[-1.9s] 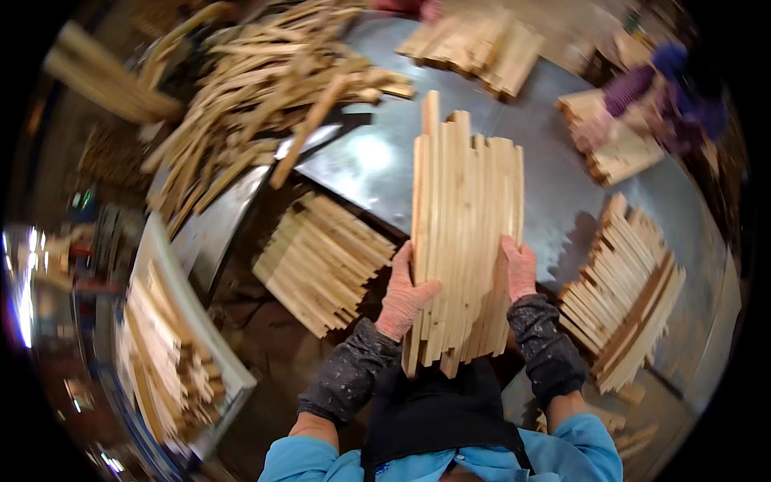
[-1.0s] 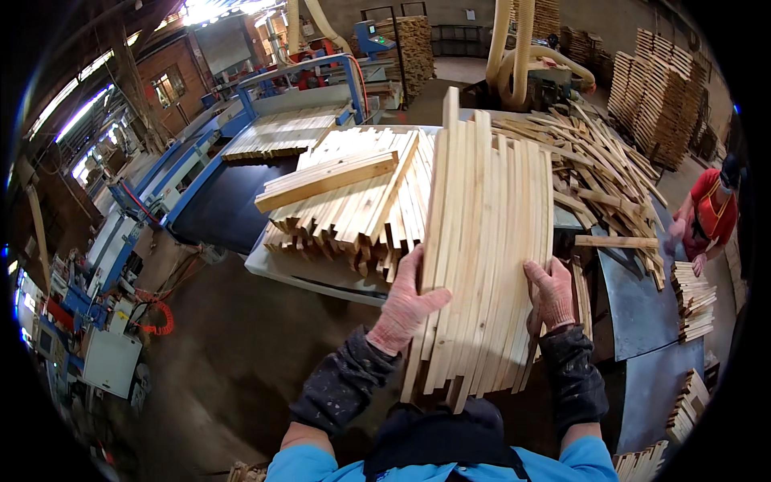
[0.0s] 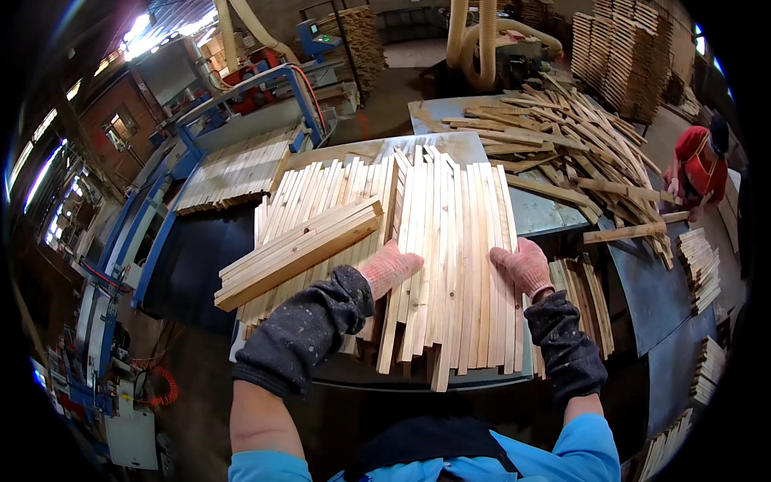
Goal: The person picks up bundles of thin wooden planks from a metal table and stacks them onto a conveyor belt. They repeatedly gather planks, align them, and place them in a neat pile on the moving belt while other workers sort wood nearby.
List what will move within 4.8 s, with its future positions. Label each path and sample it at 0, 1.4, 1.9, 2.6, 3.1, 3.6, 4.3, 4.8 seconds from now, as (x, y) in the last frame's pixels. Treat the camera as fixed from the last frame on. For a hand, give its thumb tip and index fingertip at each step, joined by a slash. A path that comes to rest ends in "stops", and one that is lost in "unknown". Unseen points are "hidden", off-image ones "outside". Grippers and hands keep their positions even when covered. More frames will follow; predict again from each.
wide bundle of pale wooden planks: (455, 265) (453, 263) (455, 264) (462, 224) stops
small stack of tan wooden planks: (301, 253) (324, 239) (304, 201) (301, 229) hidden hidden hidden hidden
left hand: (418, 265)/(411, 257) (302, 273)/(293, 227) (307, 226)/(279, 201) (275, 190)/(284, 172) (477, 296)/(504, 254) (613, 411)/(624, 396) (594, 399)/(590, 396) (636, 372)/(627, 369)
right hand: (494, 251)/(508, 253) (492, 247)/(503, 250) (487, 251)/(497, 254) (515, 293)/(524, 298) (534, 434)/(526, 437) outside (577, 461)/(571, 460) (634, 401)/(627, 401)

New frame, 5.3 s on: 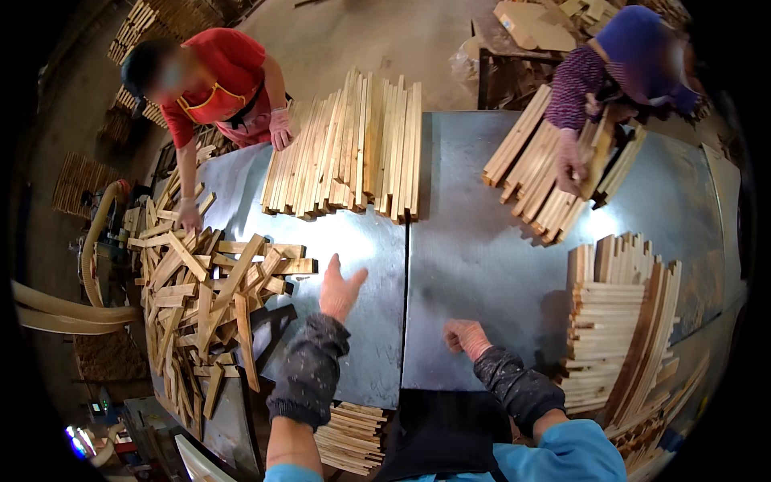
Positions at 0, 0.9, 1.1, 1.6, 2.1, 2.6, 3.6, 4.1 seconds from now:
narrow bundle of wooden planks: (355, 139) (358, 134) (350, 157) (321, 273) (339, 363) (358, 381) (338, 412) (348, 417)
left hand: (362, 274)/(333, 259) (366, 166)/(332, 140) (353, 203)/(320, 165) (334, 358)/(300, 333) (376, 419)/(340, 403) (371, 423)/(353, 402) (364, 465)/(345, 461) (364, 412)/(349, 415)
right hand: (447, 324)/(445, 334) (455, 301)/(447, 311) (454, 297)/(448, 307) (345, 346)/(344, 334) (362, 402)/(363, 389) (379, 400)/(378, 389) (345, 431)/(348, 423) (357, 442)/(364, 427)

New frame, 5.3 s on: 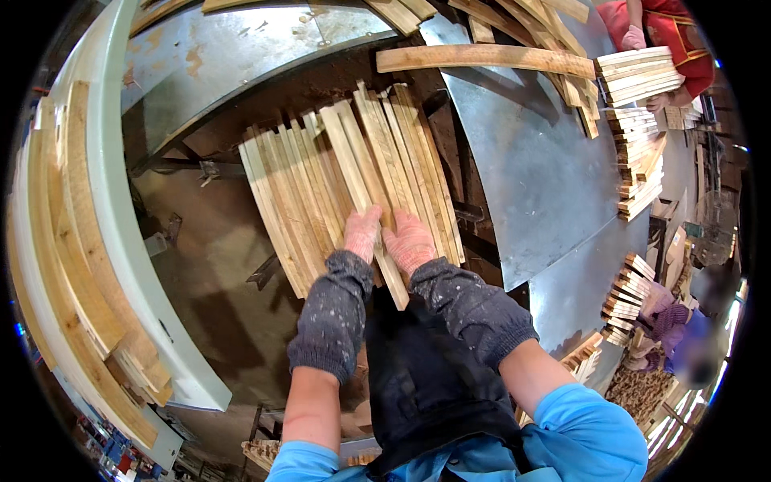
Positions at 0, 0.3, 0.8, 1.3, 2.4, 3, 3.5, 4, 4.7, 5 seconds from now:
single knotted wooden plank: (363, 205) (383, 197) (394, 230) (542, 391) outside outside outside outside hidden hidden
flat bundle of pale wooden planks: (629, 295) (629, 295) (629, 295) (629, 295) (629, 295) (629, 295) (629, 295) (629, 295) (574, 287) (565, 304)
left hand: (377, 206)/(374, 210) (391, 200)/(384, 200) (384, 221)/(387, 225) (511, 339)/(510, 335) (500, 457)/(499, 448) (470, 377)/(466, 367) (460, 356)/(454, 350) (502, 320)/(497, 311) (565, 281)/(569, 253) (551, 306)/(556, 283)
right hand: (389, 229)/(401, 211) (405, 298)/(408, 283) (405, 321)/(418, 288) (485, 408)/(476, 390) outside/(474, 481) outside (445, 479)/outside (520, 425)/(525, 417) (560, 324)/(558, 333) (540, 336)/(535, 341)

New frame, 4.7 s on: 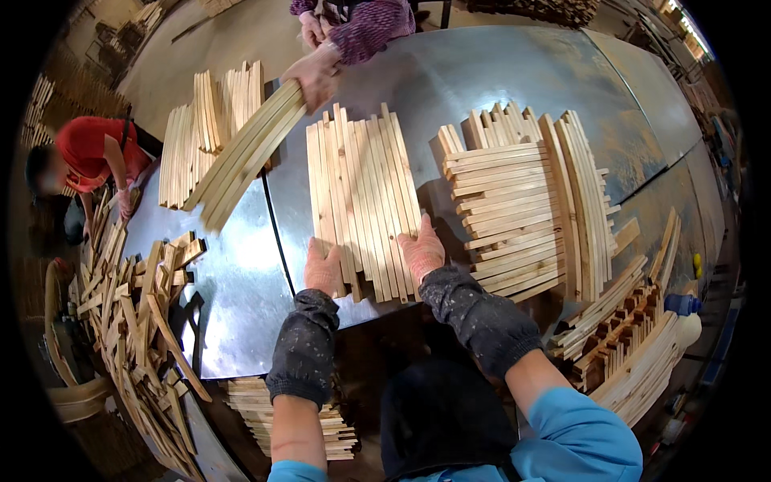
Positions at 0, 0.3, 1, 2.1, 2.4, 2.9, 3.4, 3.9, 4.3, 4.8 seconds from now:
flat bundle of pale wooden planks: (364, 202) (368, 236) (382, 314) (514, 219) (519, 216) (520, 219) (525, 221) (523, 216) (516, 218) (463, 247)
row of brown and pale wooden planks: (578, 205) (578, 205) (578, 205) (578, 205) (578, 205) (572, 198) (580, 198) (580, 197) (574, 197) (526, 229)
bundle of yellowish wooden planks: (247, 154) (247, 154) (247, 154) (247, 154) (247, 154) (247, 154) (247, 154) (247, 154) (247, 154) (255, 283)
left hand: (335, 252)/(309, 243) (350, 292)/(329, 279) (373, 346)/(368, 338) (479, 248)/(460, 240) (484, 249)/(454, 225) (486, 251)/(460, 225) (514, 251)/(481, 229) (507, 256)/(468, 237) (363, 297)/(342, 284) (240, 317)/(228, 317)
right hand: (400, 237)/(427, 217) (410, 273)/(433, 257) (429, 308)/(428, 311) (540, 239)/(552, 224) (548, 232)/(549, 231) (588, 206)/(596, 202) (575, 210)/(592, 202) (578, 214)/(594, 201) (570, 222)/(587, 196) (343, 360)/(347, 344)

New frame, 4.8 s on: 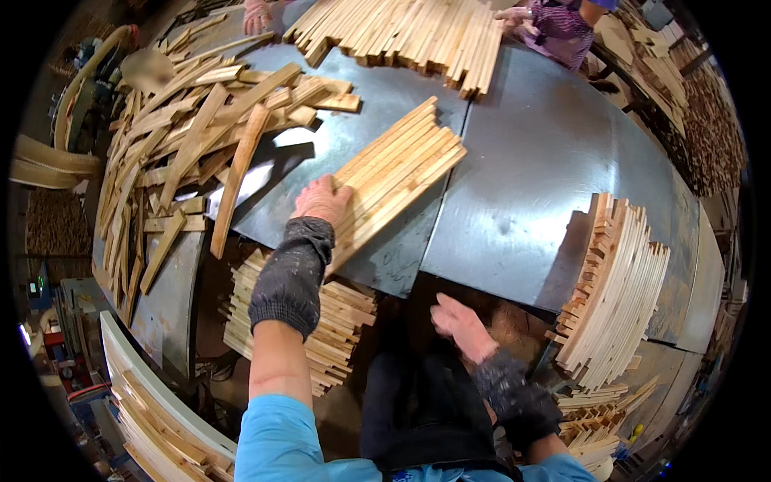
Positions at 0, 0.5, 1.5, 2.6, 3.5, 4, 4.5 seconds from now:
bundle of yellowish wooden planks: (383, 181) (429, 233) (279, 343) (283, 326) stops
left hand: (350, 200)/(330, 190) (428, 286)/(388, 258) (290, 366)/(272, 359) (303, 348)/(303, 345) (412, 408)/(420, 405) (406, 439)/(412, 433) (397, 470)/(404, 461)
right hand: (439, 311)/(439, 297) (452, 249)/(456, 244) (291, 345)/(294, 323) (359, 348)/(365, 337) (405, 338)/(414, 336) (377, 361)/(381, 352) (354, 407)/(353, 399)

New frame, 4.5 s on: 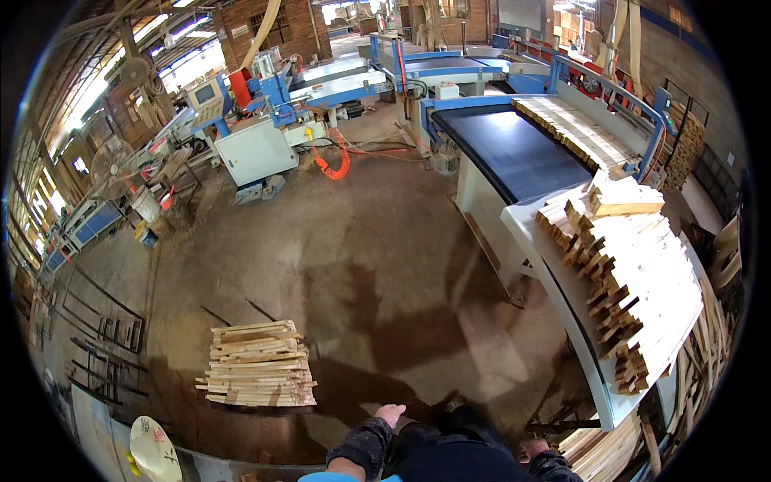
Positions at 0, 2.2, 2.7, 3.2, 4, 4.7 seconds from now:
left hand: (404, 406)/(402, 413) (389, 296)/(381, 298) (431, 323)/(425, 320) (474, 370)/(474, 371) (534, 469)/(533, 467) outside
right hand: (518, 452)/(520, 452) (416, 394)/(418, 396) (411, 426)/(405, 431) (431, 451)/(429, 453) outside outside

